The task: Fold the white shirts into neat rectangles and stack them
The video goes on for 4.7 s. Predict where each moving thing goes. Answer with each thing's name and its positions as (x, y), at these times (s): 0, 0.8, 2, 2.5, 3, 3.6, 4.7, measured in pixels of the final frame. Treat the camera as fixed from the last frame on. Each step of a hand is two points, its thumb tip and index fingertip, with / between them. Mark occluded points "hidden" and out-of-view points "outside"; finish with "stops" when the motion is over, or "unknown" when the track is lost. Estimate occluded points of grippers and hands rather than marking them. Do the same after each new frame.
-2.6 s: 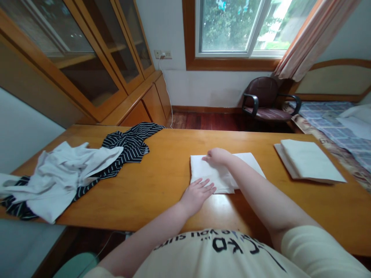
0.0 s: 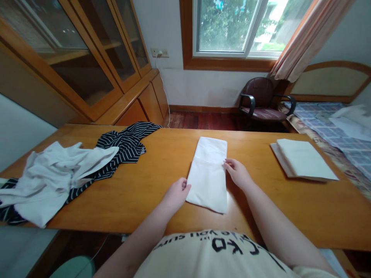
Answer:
left hand: (189, 185)/(189, 186) (189, 188)/(185, 195) (199, 177)/(197, 164) (199, 178)/(197, 164) (207, 197)/(207, 179) (186, 186)/(194, 177) (200, 173)/(205, 172)
right hand: (224, 164)/(223, 161) (223, 169)/(222, 173) (217, 175)/(220, 163) (208, 199)/(206, 180) (209, 202)/(211, 180) (226, 181)/(220, 172) (232, 191)/(222, 173)

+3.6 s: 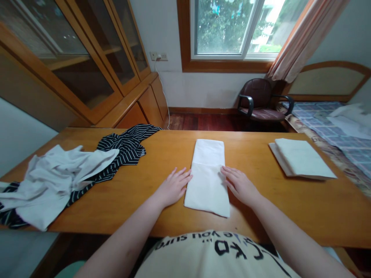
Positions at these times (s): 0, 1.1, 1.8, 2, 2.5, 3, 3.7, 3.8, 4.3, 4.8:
folded white shirt: (208, 176) (208, 174) (208, 162) (208, 159) (207, 158) (205, 172) (201, 172) (201, 172) (202, 177) (199, 179)
left hand: (186, 187)/(193, 177) (199, 174)/(205, 172) (196, 170)/(196, 170) (194, 168)/(193, 164) (194, 165)/(192, 162) (189, 166)/(187, 171) (200, 162)/(196, 152) (200, 163)/(199, 153) (197, 176)/(197, 163) (192, 175)/(180, 165)
right hand: (225, 181)/(219, 172) (232, 190)/(222, 173) (224, 172)/(220, 169) (222, 165)/(222, 170) (220, 161)/(221, 166) (219, 172)/(223, 181) (207, 172)/(212, 160) (205, 176)/(213, 163) (205, 169)/(204, 158) (205, 172)/(212, 162)

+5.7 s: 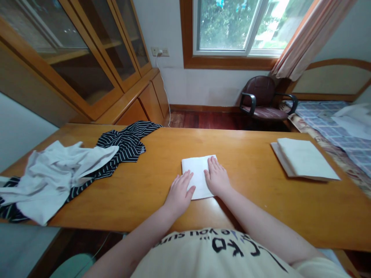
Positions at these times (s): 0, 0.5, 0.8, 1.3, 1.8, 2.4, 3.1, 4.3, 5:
left hand: (194, 186)/(194, 173) (196, 177)/(189, 164) (195, 177)/(187, 165) (195, 175)/(187, 164) (207, 177)/(201, 162) (199, 176)/(189, 163) (201, 178)/(191, 163) (194, 176)/(200, 171) (190, 178)/(196, 169)
right hand: (207, 170)/(209, 159) (212, 171)/(217, 161) (197, 171)/(195, 161) (213, 169)/(215, 159) (214, 169)/(215, 159) (211, 168)/(214, 157) (208, 168)/(214, 156) (213, 170)/(217, 158) (223, 177)/(212, 172)

